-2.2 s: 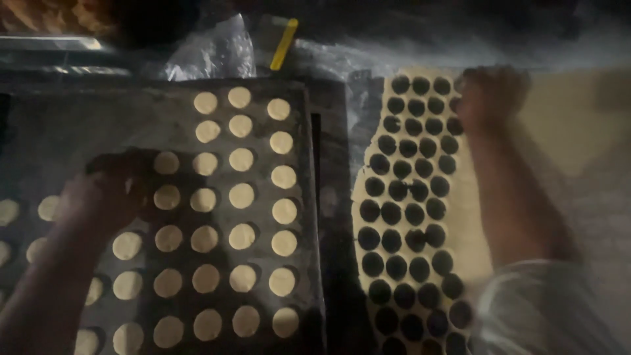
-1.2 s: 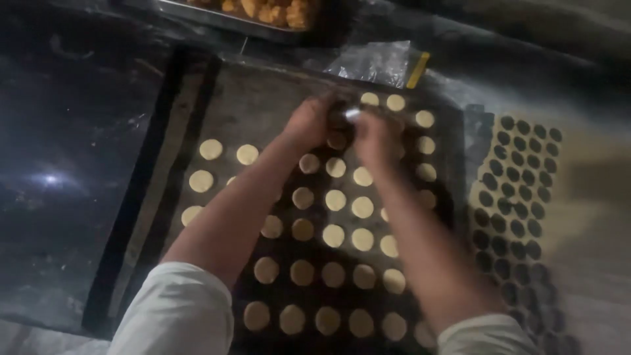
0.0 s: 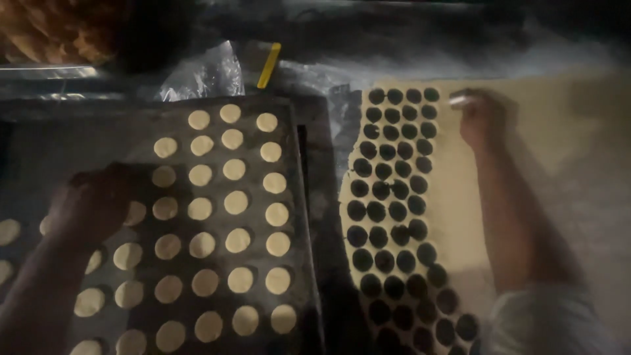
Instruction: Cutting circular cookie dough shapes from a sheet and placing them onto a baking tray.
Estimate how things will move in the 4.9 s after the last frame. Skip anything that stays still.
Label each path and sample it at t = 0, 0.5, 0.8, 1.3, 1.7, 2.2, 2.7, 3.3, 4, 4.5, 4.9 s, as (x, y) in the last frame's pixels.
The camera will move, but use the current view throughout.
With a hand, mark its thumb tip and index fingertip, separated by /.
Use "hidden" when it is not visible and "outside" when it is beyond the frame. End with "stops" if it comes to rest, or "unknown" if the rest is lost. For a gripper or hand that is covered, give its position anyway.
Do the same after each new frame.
small metal round cookie cutter: (459, 99) (460, 87) (382, 92) (210, 90) (225, 106) (440, 174) (467, 91) (443, 86) (172, 172) (380, 240) (497, 305)
round dough disc: hidden (451, 91) (364, 96) (257, 112) (160, 126) stops
round dough disc: hidden hidden hidden hidden hidden hidden hidden (428, 91) (290, 140) (153, 190) (120, 194)
left hand: (126, 181)/(130, 173) (128, 202)/(132, 180) (150, 195)/(149, 182) (176, 192)/(175, 183) (179, 188)/(179, 182) (158, 190)/(159, 184) (155, 184)/(154, 170) (157, 188)/(158, 171) (180, 185)/(187, 154) (193, 186)/(197, 164) (161, 195)/(162, 164)
right hand: (471, 105)/(460, 101) (464, 85)/(467, 82) (405, 109)/(394, 94) (214, 98)/(218, 100) (235, 108)/(242, 114) (460, 177)/(453, 172) (476, 99)/(472, 88) (451, 98)/(451, 87) (185, 179)/(184, 175) (392, 253)/(397, 243) (487, 300)/(482, 294)

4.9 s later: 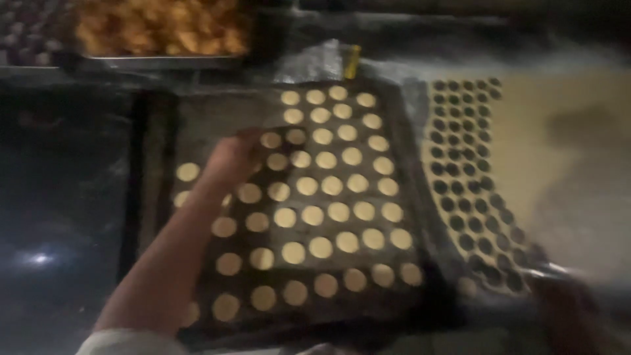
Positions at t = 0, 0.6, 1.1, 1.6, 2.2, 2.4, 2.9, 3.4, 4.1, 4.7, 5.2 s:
small metal round cookie cutter: (533, 270) (572, 263) (561, 251) (365, 166) (317, 115) (390, 151) (549, 242) (549, 235) (315, 101) (312, 90) (562, 197)
round dough disc: hidden hidden hidden (351, 168) (256, 104) (255, 108) (272, 110) stops
round dough disc: hidden hidden hidden hidden hidden hidden hidden hidden (299, 100) (275, 91) (275, 91)
left hand: (260, 159)/(260, 135) (263, 242)/(257, 224) (294, 253)/(287, 228) (271, 158)/(269, 132) (276, 135)/(276, 105) (267, 129)/(268, 111) unknown
right hand: (524, 266)/(518, 263) (582, 282)/(577, 265) (578, 256)/(573, 256) (376, 165)/(372, 168) (326, 121)/(326, 117) (398, 159)/(400, 154) (567, 254)/(557, 245) (555, 244)/(559, 230) (322, 99)/(322, 108) (320, 93)/(319, 92) (567, 209)/(564, 211)

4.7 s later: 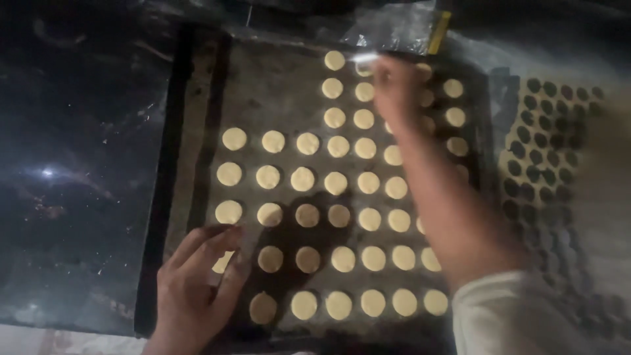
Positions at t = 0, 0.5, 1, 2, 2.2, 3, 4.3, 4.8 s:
small metal round cookie cutter: (367, 61) (627, 240) (601, 247) (330, 101) (315, 111) outside (299, 99) (318, 96)
left hand: (239, 255)/(239, 230) (311, 284)/(316, 267) (361, 305)/(362, 273) (323, 280)/(328, 251) (323, 275)/(325, 246) (330, 294)/(325, 267) (272, 284)/(271, 250) (288, 280)/(289, 249)
right hand: (376, 67)/(374, 65) (630, 256)/(624, 255) (598, 272)/(598, 252) (340, 112)/(338, 110) (319, 121)/(319, 121) outside/(626, 241) (307, 111)/(308, 115) (329, 106)/(330, 108)

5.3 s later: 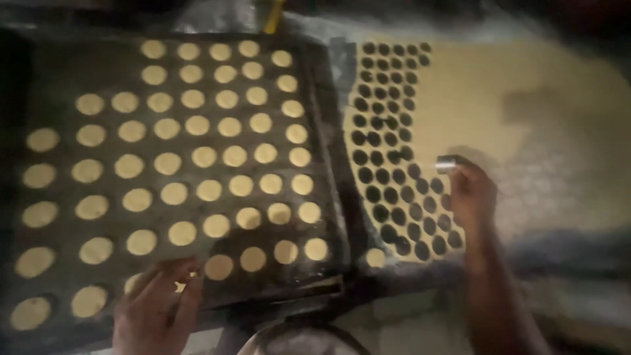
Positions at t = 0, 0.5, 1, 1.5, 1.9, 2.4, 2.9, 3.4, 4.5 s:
small metal round cookie cutter: (448, 164) (437, 161) (257, 136) (117, 98) (270, 94) (438, 142) (425, 137) (192, 76) (436, 127)
round dough disc: hidden hidden (225, 140) (66, 104) (30, 96) stops
round dough disc: hidden hidden hidden hidden hidden hidden (414, 142) (159, 77) (110, 69)
left hand: (194, 282)/(196, 261) (216, 273)/(209, 270) (175, 273)/(170, 244) (143, 270)/(132, 245) (174, 271)/(171, 243) (220, 277)/(214, 254) (201, 286)/(195, 263) (170, 270)/(162, 244) (233, 273)/(232, 252)
right hand: (450, 171)/(445, 163) (445, 165)/(436, 159) (265, 142)/(263, 133) (126, 103)/(131, 106) (278, 99)/(283, 103) (446, 152)/(438, 144) (431, 139)/(428, 136) (198, 72)/(200, 82) (443, 129)/(436, 124)

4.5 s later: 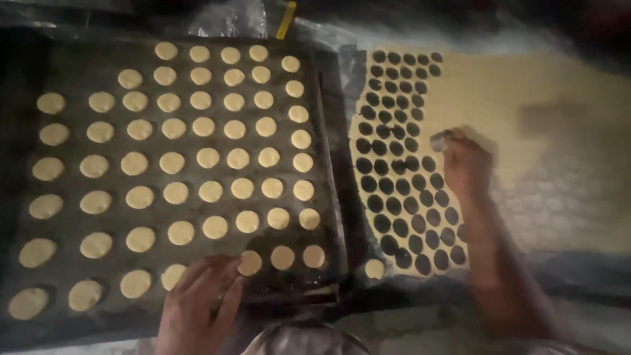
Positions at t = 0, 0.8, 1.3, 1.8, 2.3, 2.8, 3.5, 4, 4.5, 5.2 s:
small metal round cookie cutter: (442, 141) (331, 113) (158, 52) (371, 109) (431, 121) (405, 110) (128, 63) (222, 99) (330, 130) (432, 160)
round dough disc: hidden (305, 113) (224, 89) (124, 60) stops
round dough disc: hidden hidden hidden hidden hidden (391, 112) (252, 99) (89, 85) stops
left hand: (236, 282)/(235, 260) (194, 283)/(192, 259) (92, 303)/(86, 268) (154, 293)/(153, 266) (209, 285)/(209, 266) (189, 288)/(185, 263) (52, 294)/(39, 264) (134, 136)/(132, 111) (181, 76)/(175, 46) (155, 214)/(148, 192)
right hand: (449, 143)/(442, 139) (345, 111)/(336, 108) (166, 54)/(171, 58) (377, 111)/(382, 114) (438, 126)/(428, 122) (408, 118)/(405, 113) (141, 68)/(144, 71) (229, 104)/(239, 107) (415, 219)/(414, 224) (440, 167)/(434, 163)

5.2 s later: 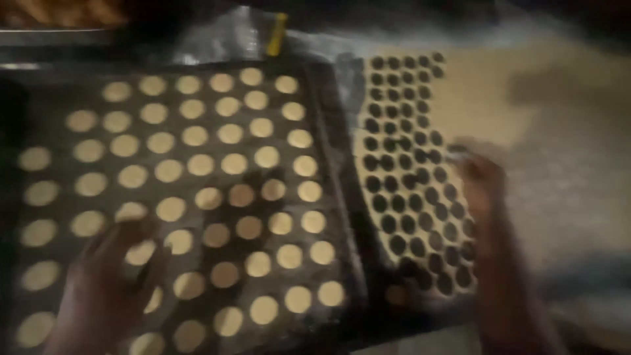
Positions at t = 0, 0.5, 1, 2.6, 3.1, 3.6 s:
small metal round cookie cutter: (456, 154) (448, 121) (430, 115) (401, 104) (461, 94) (391, 93)
round dough disc: (35, 158) (35, 158) (47, 153) (27, 157) stops
round dough disc: hidden hidden (414, 119) (29, 125) stops
left hand: (166, 248)/(157, 225) (176, 311)/(158, 292) (164, 325)/(146, 306) unknown
right hand: (465, 162)/(459, 158) (454, 122)/(451, 120) (452, 128)/(440, 114) (410, 108)/(412, 110) (465, 103)/(457, 101) (405, 104)/(396, 89)

